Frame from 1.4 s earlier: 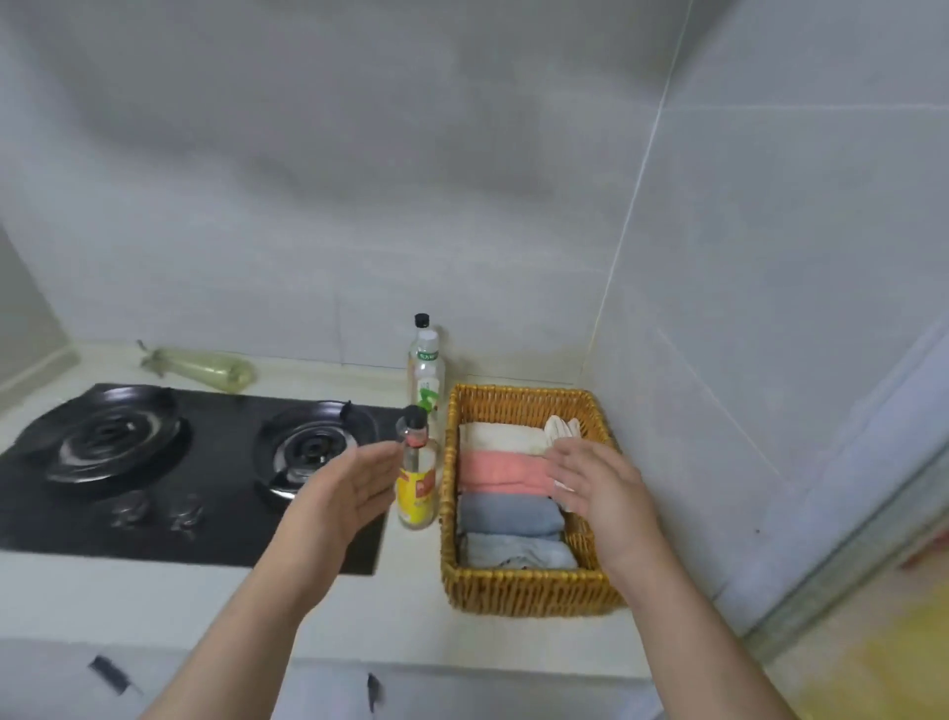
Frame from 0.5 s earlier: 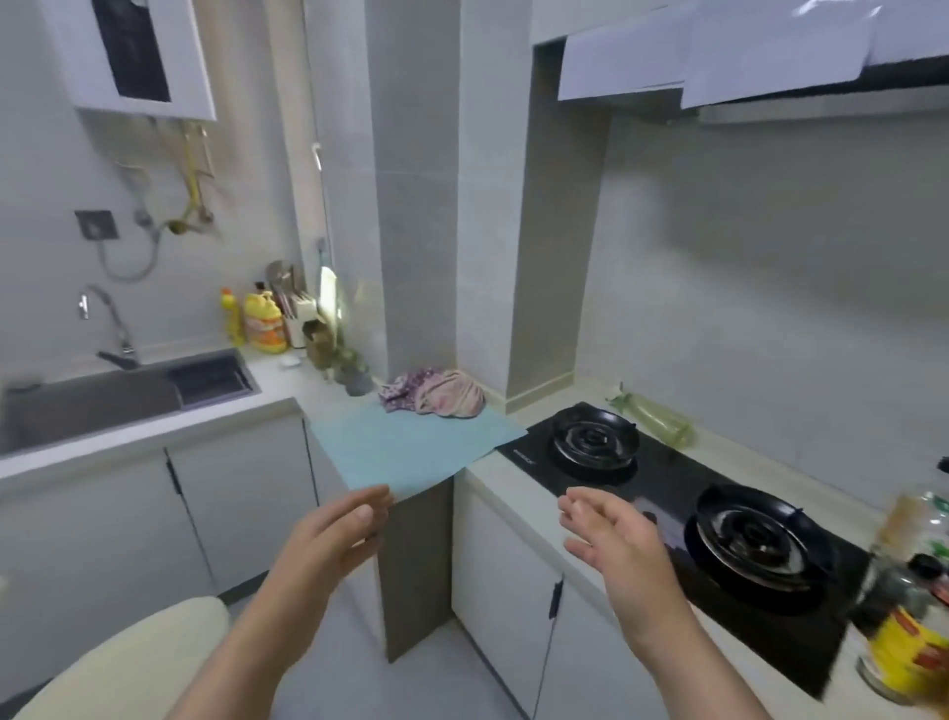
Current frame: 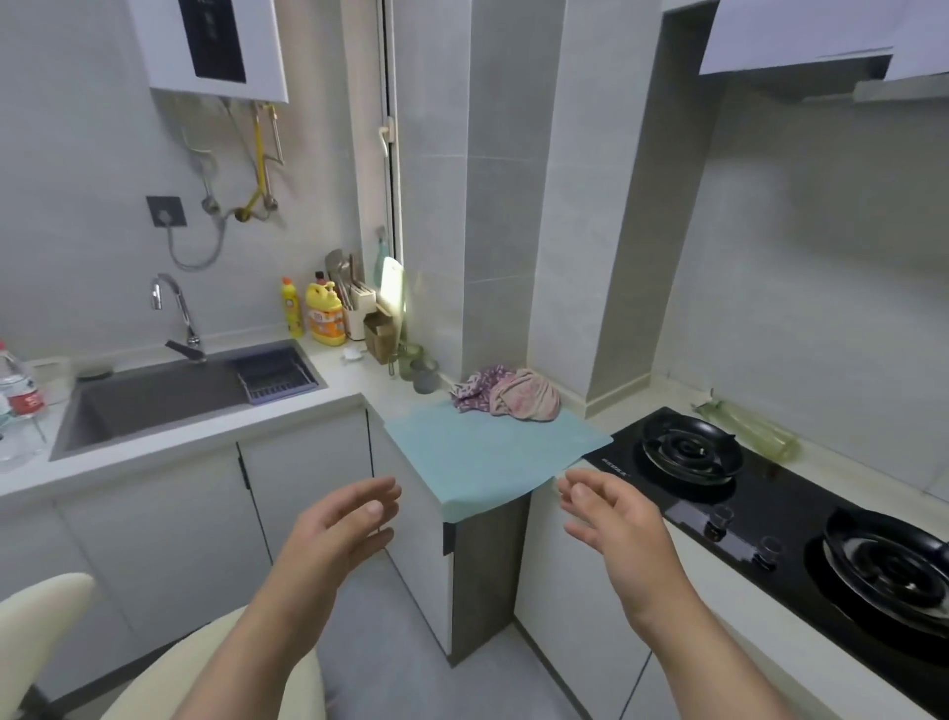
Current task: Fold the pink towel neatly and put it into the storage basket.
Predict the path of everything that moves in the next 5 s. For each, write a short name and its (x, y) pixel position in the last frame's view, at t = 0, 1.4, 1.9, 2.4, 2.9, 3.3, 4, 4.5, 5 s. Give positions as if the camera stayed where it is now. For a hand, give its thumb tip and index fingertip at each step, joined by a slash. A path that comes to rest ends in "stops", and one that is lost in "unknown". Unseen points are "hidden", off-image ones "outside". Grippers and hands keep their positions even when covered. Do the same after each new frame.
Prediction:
pink and cream lettered towel: (525, 396) (525, 396) (525, 396) (532, 390) (526, 388) (519, 395) (523, 431) (532, 439) (532, 406)
purple patterned cloth: (476, 389) (476, 389) (476, 389) (476, 389) (487, 381) (493, 388) (489, 397) (493, 398) (466, 387)
left hand: (381, 514)/(396, 482) (424, 322)/(435, 330) (444, 343)/(455, 349) (462, 361)/(475, 369) (470, 373)/(473, 387) (476, 396)/(473, 395) (504, 379)/(509, 381) (500, 374)/(495, 382) (508, 377)/(512, 393)
right hand: (574, 489)/(564, 473) (515, 348)/(512, 342) (498, 364)/(499, 372) (505, 381)/(513, 382) (528, 364)/(521, 360) (527, 352)/(517, 349) (525, 395)/(526, 394) (525, 422)/(527, 419) (507, 388)/(515, 374)

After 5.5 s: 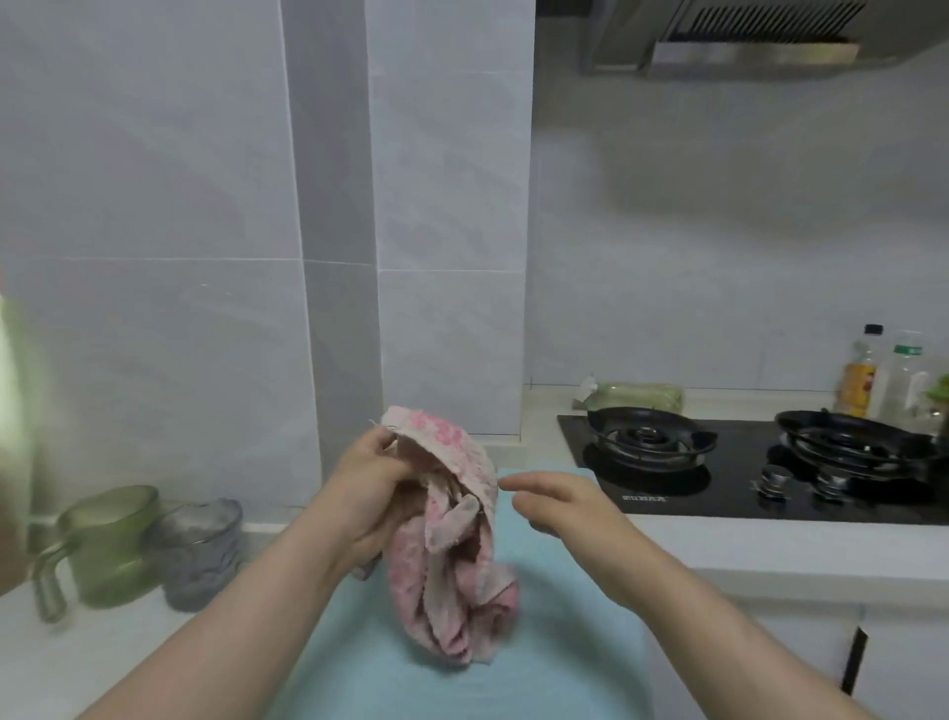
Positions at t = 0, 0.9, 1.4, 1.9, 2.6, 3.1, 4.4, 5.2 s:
pink and cream lettered towel: (448, 542) (461, 575) (470, 673) (475, 649) (464, 694) (440, 675) (486, 544) (471, 629)
left hand: (442, 464)/(438, 446) (207, 475)/(224, 440) outside/(304, 716) (200, 574)/(228, 574) (365, 645)/(382, 639) (356, 525)/(370, 515) (136, 441)/(160, 438) (429, 485)/(443, 509)
right hand: (510, 501)/(494, 486) (636, 425)/(618, 442) (649, 600)/(651, 614) (745, 521)/(732, 506) (513, 558)/(515, 598) (519, 597)/(478, 553) (748, 417)/(743, 431) (502, 530)/(498, 533)

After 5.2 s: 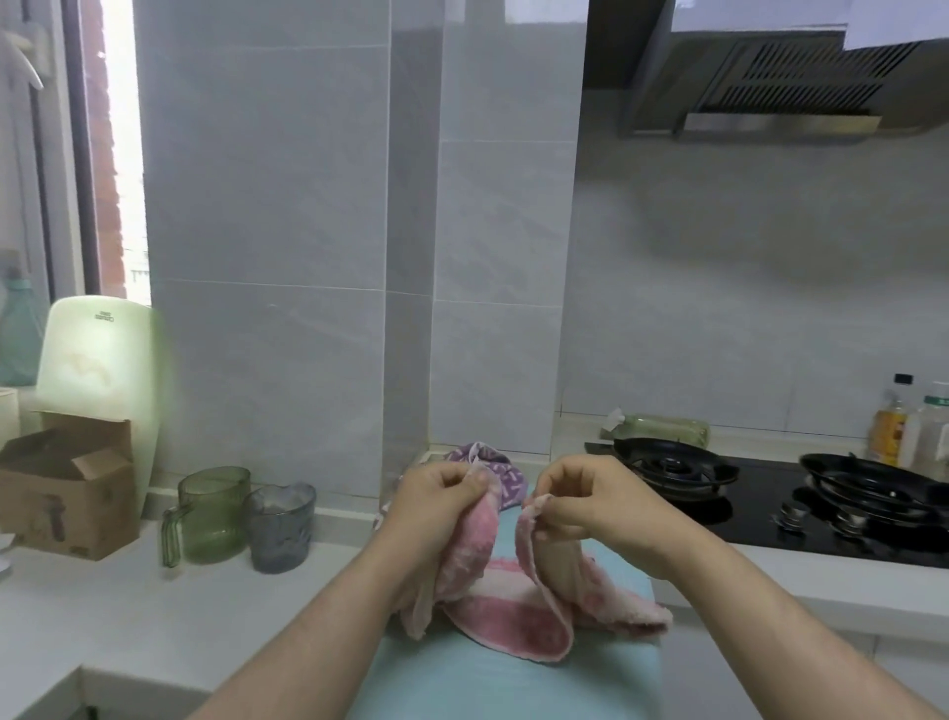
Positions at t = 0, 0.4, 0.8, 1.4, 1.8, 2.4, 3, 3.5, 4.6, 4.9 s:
pink and cream lettered towel: (512, 591) (518, 582) (521, 586) (515, 590) (508, 573) (514, 506) (567, 465) (601, 477) (517, 494) (503, 490)
left hand: (482, 473)/(492, 494) (514, 498)/(527, 494) (514, 504)/(534, 496) (521, 508)/(529, 503) (487, 477)/(500, 478) (461, 340)/(467, 349) (543, 363)/(495, 356) (499, 548)/(476, 574) (365, 392)/(377, 384) (353, 371)/(358, 367)
right hand: (541, 510)/(538, 511) (523, 487)/(520, 491) (519, 489)/(528, 496) (515, 493)/(523, 503) (501, 519)/(485, 497) (521, 378)/(515, 383) (549, 297)/(548, 326) (630, 267)/(617, 293) (660, 347)/(650, 368) (668, 339)/(651, 352)

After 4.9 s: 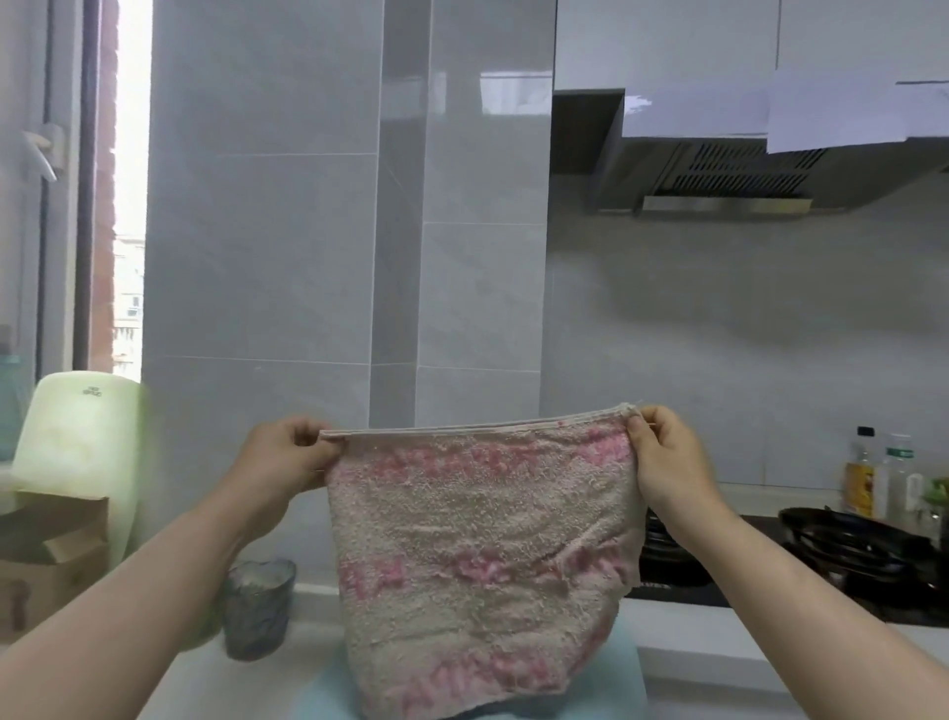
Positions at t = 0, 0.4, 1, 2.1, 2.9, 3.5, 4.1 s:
pink and cream lettered towel: (482, 564) (487, 581) (481, 665) outside outside outside outside
left hand: (338, 447)/(343, 444) (325, 404)/(330, 411) (354, 517)/(359, 537) (378, 599)/(365, 602) outside outside outside
right hand: (631, 412)/(616, 424) (643, 420)/(633, 430) (609, 556)/(600, 568) (573, 611)/(583, 611) outside outside outside

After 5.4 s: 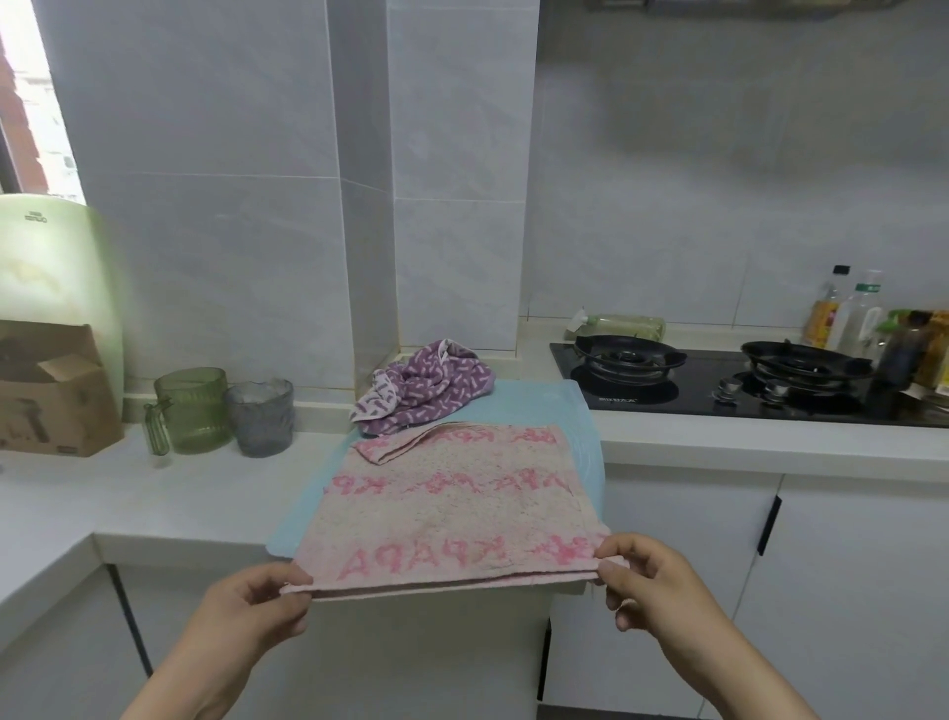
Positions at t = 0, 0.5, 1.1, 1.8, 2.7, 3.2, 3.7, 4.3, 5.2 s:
pink and cream lettered towel: (452, 508) (464, 500) (476, 515) (469, 504) (465, 486) (465, 493) (449, 484) stops
left hand: (304, 610)/(308, 599) (283, 568)/(299, 539) (329, 507)/(330, 511) (357, 497)/(375, 490) (358, 433)/(356, 444) (367, 433)/(354, 441) (532, 459)/(539, 446) (538, 464)/(542, 451) (555, 510)/(542, 452)
right hand: (603, 574)/(595, 570) (635, 575)/(610, 544) (633, 491)/(616, 493) (578, 466)/(570, 468) (563, 440)/(559, 448) (582, 431)/(580, 460) (578, 458)/(571, 451) (575, 487)/(587, 455) (586, 493)/(590, 514)

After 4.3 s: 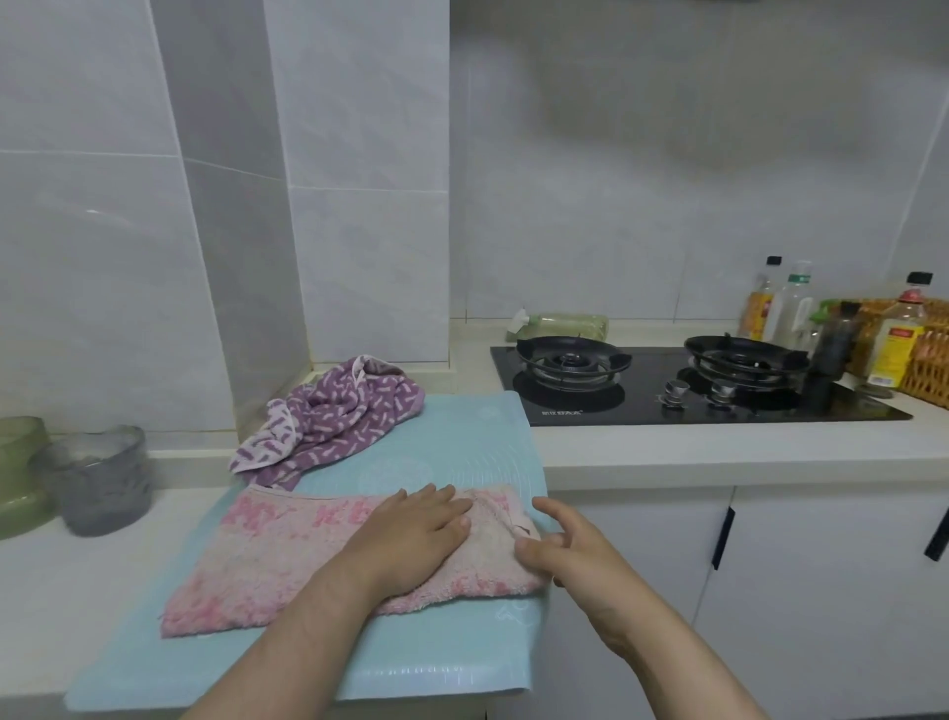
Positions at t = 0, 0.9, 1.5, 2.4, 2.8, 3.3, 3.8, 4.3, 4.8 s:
pink and cream lettered towel: (356, 557) (358, 556) (357, 556) (365, 557) (369, 555) (505, 547) (499, 540) (390, 558) (372, 563)
left hand: (466, 515)/(473, 493) (487, 578)/(474, 494) (487, 595)/(467, 491) (487, 593)/(459, 489) (479, 580)/(453, 487) (493, 559)/(467, 494) (504, 564)/(482, 491) (206, 465)/(267, 471) (256, 465)/(283, 470)
right hand: (511, 546)/(526, 498) (526, 548)/(530, 576) (523, 536)/(522, 552) (502, 523)/(509, 537) (517, 514)/(511, 524) (617, 475)/(601, 492) (583, 439)/(569, 442) (401, 473)/(406, 478) (318, 506)/(329, 516)

